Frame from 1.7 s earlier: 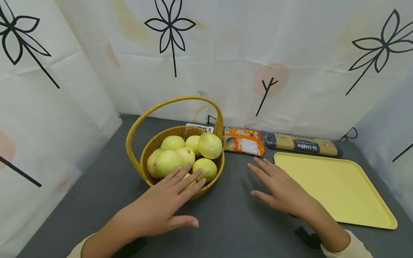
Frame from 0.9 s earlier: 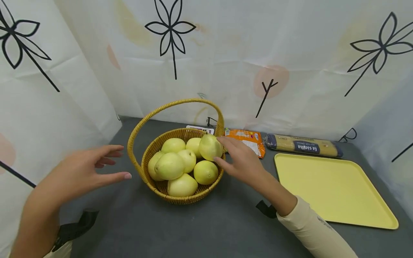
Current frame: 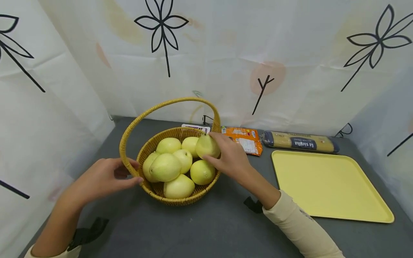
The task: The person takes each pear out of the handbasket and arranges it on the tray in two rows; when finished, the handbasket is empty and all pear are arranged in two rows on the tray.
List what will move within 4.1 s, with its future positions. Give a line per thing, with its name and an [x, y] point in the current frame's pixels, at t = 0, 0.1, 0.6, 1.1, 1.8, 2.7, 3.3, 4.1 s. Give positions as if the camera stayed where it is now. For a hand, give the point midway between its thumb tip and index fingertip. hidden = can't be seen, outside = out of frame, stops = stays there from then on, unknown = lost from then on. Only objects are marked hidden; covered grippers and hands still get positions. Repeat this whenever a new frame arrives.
yellow-green pear: [207, 147] [210, 147] [243, 153] [280, 145] [286, 155] stops
right hand: [205, 145] [208, 146] [245, 152] [281, 143] [288, 149] [283, 145] [232, 154] [161, 170]

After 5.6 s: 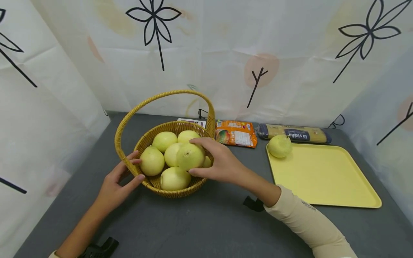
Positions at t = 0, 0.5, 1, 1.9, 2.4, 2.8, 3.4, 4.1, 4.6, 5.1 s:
yellow-green pear: [190, 157] [213, 153] [235, 148] [286, 127] [303, 124] [307, 130] [307, 139] [303, 146] stops
right hand: [189, 158] [213, 153] [235, 147] [289, 125] [308, 120] [311, 125] [313, 134] [305, 141] stops

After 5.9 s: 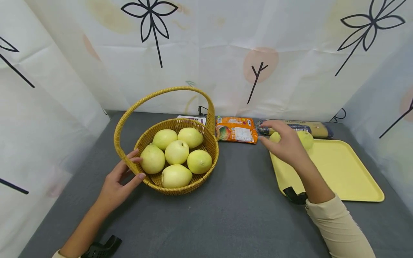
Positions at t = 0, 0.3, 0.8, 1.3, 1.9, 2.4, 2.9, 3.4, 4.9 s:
yellow-green pear: [199, 162] [199, 162] [199, 162] [199, 161] [199, 161] [205, 156] [216, 156] [234, 158] [335, 137]
right hand: [259, 133] [224, 148] [198, 163] [191, 157] [193, 160] [202, 151] [214, 148] [235, 150] [339, 127]

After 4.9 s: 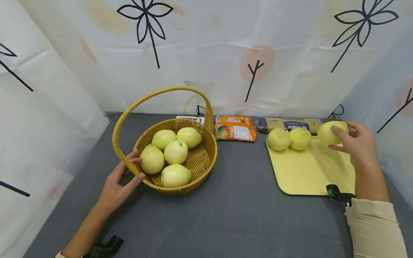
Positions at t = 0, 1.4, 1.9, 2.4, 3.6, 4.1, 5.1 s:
yellow-green pear: [332, 133] [322, 139] stops
right hand: [336, 123] [328, 132] [299, 123] [221, 139] [183, 134] stops

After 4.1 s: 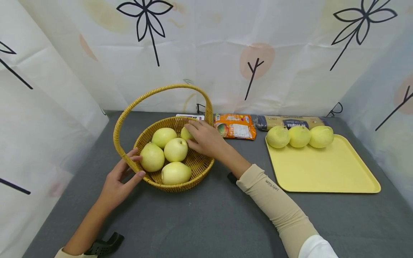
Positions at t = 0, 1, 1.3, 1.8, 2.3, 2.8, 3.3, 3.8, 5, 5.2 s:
yellow-green pear: [188, 133] [188, 132] [193, 137] [199, 144] [207, 144] [218, 143] [235, 143] [267, 128] [355, 141] [352, 144]
right hand: [184, 133] [185, 132] [190, 136] [195, 144] [204, 143] [217, 142] [234, 141] [269, 125] [362, 135] [359, 139]

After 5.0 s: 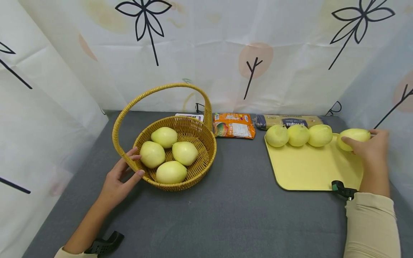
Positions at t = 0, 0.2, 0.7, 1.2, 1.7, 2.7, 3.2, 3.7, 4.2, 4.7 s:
yellow-green pear: [353, 140] [350, 143] [342, 135] stops
right hand: [360, 133] [357, 138] [354, 135] [344, 121] [266, 127] [183, 140] [174, 144] [178, 147] [179, 147] [177, 143]

